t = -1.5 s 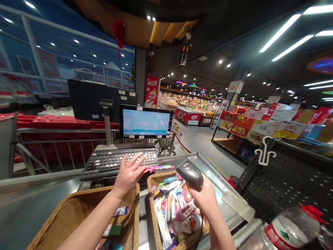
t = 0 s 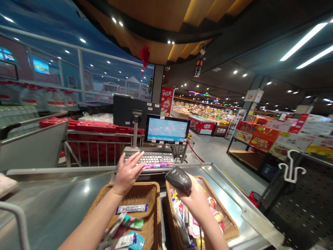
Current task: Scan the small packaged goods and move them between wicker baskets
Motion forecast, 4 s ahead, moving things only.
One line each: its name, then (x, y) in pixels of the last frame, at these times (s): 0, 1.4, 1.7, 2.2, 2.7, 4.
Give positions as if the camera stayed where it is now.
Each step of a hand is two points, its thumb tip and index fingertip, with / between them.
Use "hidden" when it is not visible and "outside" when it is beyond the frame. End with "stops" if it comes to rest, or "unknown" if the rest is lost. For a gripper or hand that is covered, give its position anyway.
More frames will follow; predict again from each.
black handheld barcode scanner: (179, 180) (170, 184) (166, 186) (163, 187) (171, 188) (219, 186)
slim magenta pen: (158, 165) (142, 182) (138, 192) (132, 215) (138, 226) (138, 226)
left hand: (144, 167)/(146, 166) (129, 186)/(132, 185) (126, 194)/(127, 195) (128, 212)/(127, 215) (124, 224)/(124, 230) (183, 193)/(181, 192)
right hand: (180, 190)/(177, 177) (173, 196)/(169, 184) (167, 197)/(164, 186) (163, 198)/(162, 186) (172, 199)/(170, 190) (220, 195)/(218, 191)

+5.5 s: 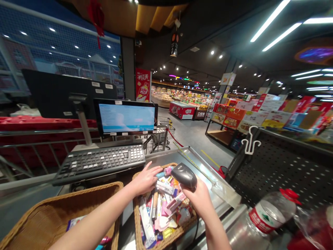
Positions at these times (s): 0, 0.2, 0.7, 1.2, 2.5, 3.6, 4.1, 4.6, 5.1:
black handheld barcode scanner: (184, 176) (182, 175) (179, 174) (170, 173) (138, 184) (118, 199) (158, 187) (187, 180) (189, 175)
long white packet with blue end: (165, 187) (160, 183) (150, 174) (138, 169) (98, 175) outside outside outside outside
left hand: (155, 185)/(157, 185) (151, 184)/(153, 184) (144, 178)/(146, 173) (131, 172)/(134, 166) (91, 182)/(96, 174) outside (116, 209)/(118, 204) (169, 203)/(166, 199) (174, 214)/(172, 206)
right hand: (184, 186)/(182, 180) (182, 186)/(180, 179) (179, 184)/(176, 177) (171, 183)/(169, 174) (139, 196)/(138, 180) (117, 213)/(117, 207) (155, 200)/(156, 196) (184, 191)/(185, 187) (187, 186)/(186, 180)

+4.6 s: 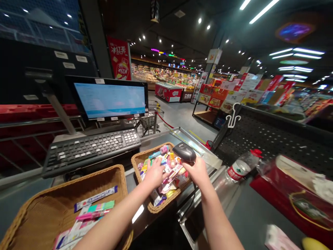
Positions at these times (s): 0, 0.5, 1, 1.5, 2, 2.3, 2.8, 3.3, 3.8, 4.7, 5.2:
black handheld barcode scanner: (184, 153) (185, 149) (184, 150) (184, 150) (170, 149) (157, 151) (135, 155) (127, 160) (123, 163) (117, 170) (108, 177)
pink-labelled pack of pencils: (172, 178) (172, 178) (177, 166) (169, 165) (146, 154) (129, 148) (108, 147) (96, 150) (94, 151) (89, 165) (89, 188)
left hand: (168, 174)/(165, 171) (173, 180)/(171, 175) (174, 177)/(173, 170) (162, 172)/(163, 166) (137, 162)/(138, 157) (121, 158)/(122, 151) (98, 159)/(100, 151) (86, 161)/(89, 153) (81, 163)/(83, 155) (70, 182)/(73, 173) (68, 208)/(72, 198)
right hand: (183, 161)/(183, 158) (184, 157)/(183, 153) (183, 158)/(182, 154) (184, 159)/(183, 155) (170, 159)/(169, 156) (158, 159)/(156, 154) (138, 165)/(132, 154) (132, 169)/(124, 159) (127, 173)/(120, 162) (122, 179)/(115, 171) (113, 187)/(106, 179)

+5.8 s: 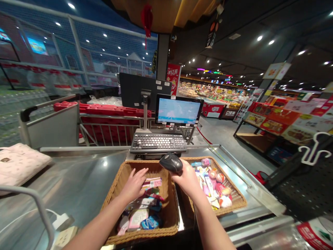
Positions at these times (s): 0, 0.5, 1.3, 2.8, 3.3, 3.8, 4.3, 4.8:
black handheld barcode scanner: (171, 164) (175, 163) (234, 166) (252, 170) (248, 168) (238, 164) (225, 160) (211, 158)
orange glue stick: hidden hidden hidden (216, 169) (213, 162) (206, 156) (193, 150) (183, 145)
left hand: (142, 188)/(147, 183) (137, 189)/(144, 182) (190, 177)/(192, 169) (212, 172)/(211, 169) (207, 166)/(209, 162) (198, 160)/(200, 155) (185, 154)/(188, 149) (173, 149)/(177, 144)
right hand: (173, 172)/(171, 166) (177, 173)/(174, 166) (232, 174)/(231, 169) (252, 179)/(248, 172) (247, 176)/(244, 170) (238, 172)/(236, 169) (225, 168)/(223, 165) (212, 167)/(211, 164)

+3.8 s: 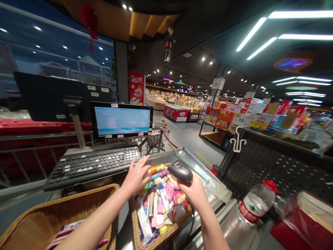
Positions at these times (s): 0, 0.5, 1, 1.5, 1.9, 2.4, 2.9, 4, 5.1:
black handheld barcode scanner: (180, 172) (166, 172) (149, 175) (137, 179) (131, 181) (126, 183) (119, 188) (95, 200) (146, 184)
orange glue stick: (157, 169) (137, 167) (119, 165) (104, 168) (97, 170) (88, 172) (77, 177) (63, 235) hidden
left hand: (147, 176)/(150, 169) (129, 173)/(133, 166) (109, 173)/(116, 164) (96, 175)/(104, 165) (90, 177)/(98, 166) (82, 179)/(91, 167) (73, 183)/(82, 172) (64, 238)/(71, 227) (99, 206)/(103, 192)
right hand: (180, 182)/(179, 178) (166, 182)/(165, 178) (149, 186)/(148, 183) (137, 190)/(135, 185) (132, 193)/(129, 188) (125, 196)/(124, 189) (119, 201)/(118, 193) (94, 215)/(94, 208) (143, 198)/(144, 195)

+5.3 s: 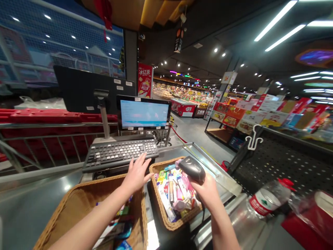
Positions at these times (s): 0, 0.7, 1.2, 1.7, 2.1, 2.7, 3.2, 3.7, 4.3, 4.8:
black handheld barcode scanner: (192, 169) (209, 166) (210, 166) (210, 166) (210, 166) (203, 163) (187, 159) (169, 165) (151, 173) (148, 175)
small pink and blue tube: (180, 163) (180, 163) (180, 163) (181, 167) (184, 168) (179, 161) (165, 158) (148, 156) (131, 155) (129, 156)
left hand: (152, 172)/(151, 161) (178, 162)/(176, 153) (177, 164)/(178, 161) (179, 166)/(181, 163) (182, 170)/(183, 166) (175, 162)/(177, 160) (159, 160)/(161, 157) (142, 159)/(144, 156) (126, 160)/(129, 156) (122, 162)/(124, 158)
right hand: (191, 178)/(190, 175) (209, 173)/(206, 168) (210, 173)/(207, 168) (210, 173)/(207, 168) (210, 173)/(207, 167) (203, 170)/(200, 166) (188, 168)/(185, 161) (171, 174)/(168, 163) (156, 183)/(150, 171) (153, 186)/(146, 173)

